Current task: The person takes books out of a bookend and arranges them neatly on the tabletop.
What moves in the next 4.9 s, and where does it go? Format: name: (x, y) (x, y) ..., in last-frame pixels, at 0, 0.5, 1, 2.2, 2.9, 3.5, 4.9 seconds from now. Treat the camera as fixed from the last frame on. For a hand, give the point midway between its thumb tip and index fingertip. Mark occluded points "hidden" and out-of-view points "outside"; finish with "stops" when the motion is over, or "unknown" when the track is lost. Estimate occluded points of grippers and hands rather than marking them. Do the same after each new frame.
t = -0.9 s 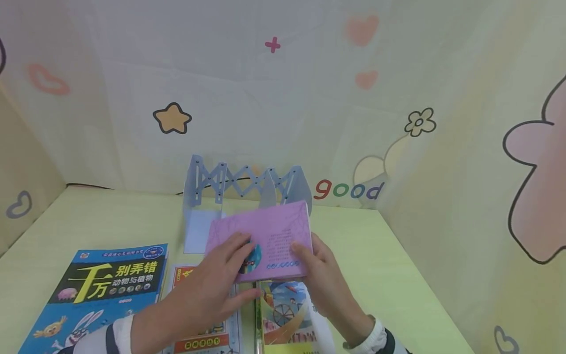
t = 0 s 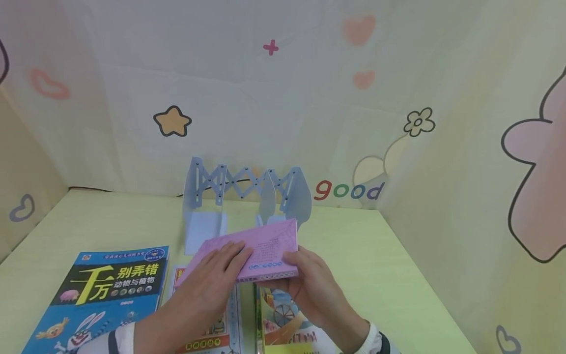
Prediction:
pink and white paperback book: (245, 256) (248, 236) (231, 233) (241, 269) (255, 272) (297, 260) (334, 274)
left hand: (250, 260) (245, 241) (224, 217) (230, 249) (234, 255) (205, 205) (201, 186)
right hand: (281, 238) (286, 235) (282, 236) (262, 246) (273, 247) (312, 238) (349, 247)

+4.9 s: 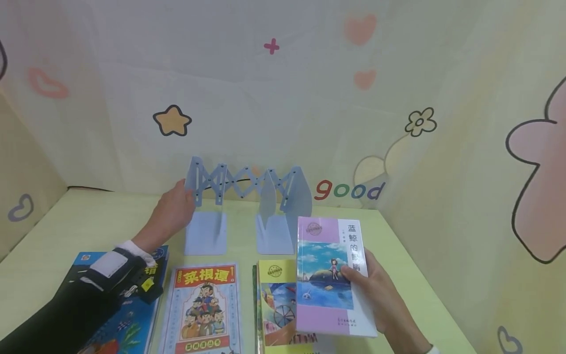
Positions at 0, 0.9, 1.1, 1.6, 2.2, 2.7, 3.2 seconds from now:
pink and white paperback book: (333, 274) (301, 301) (298, 304) (294, 307) stops
right hand: (348, 248) (316, 271) (313, 272) (312, 280) (312, 286) stops

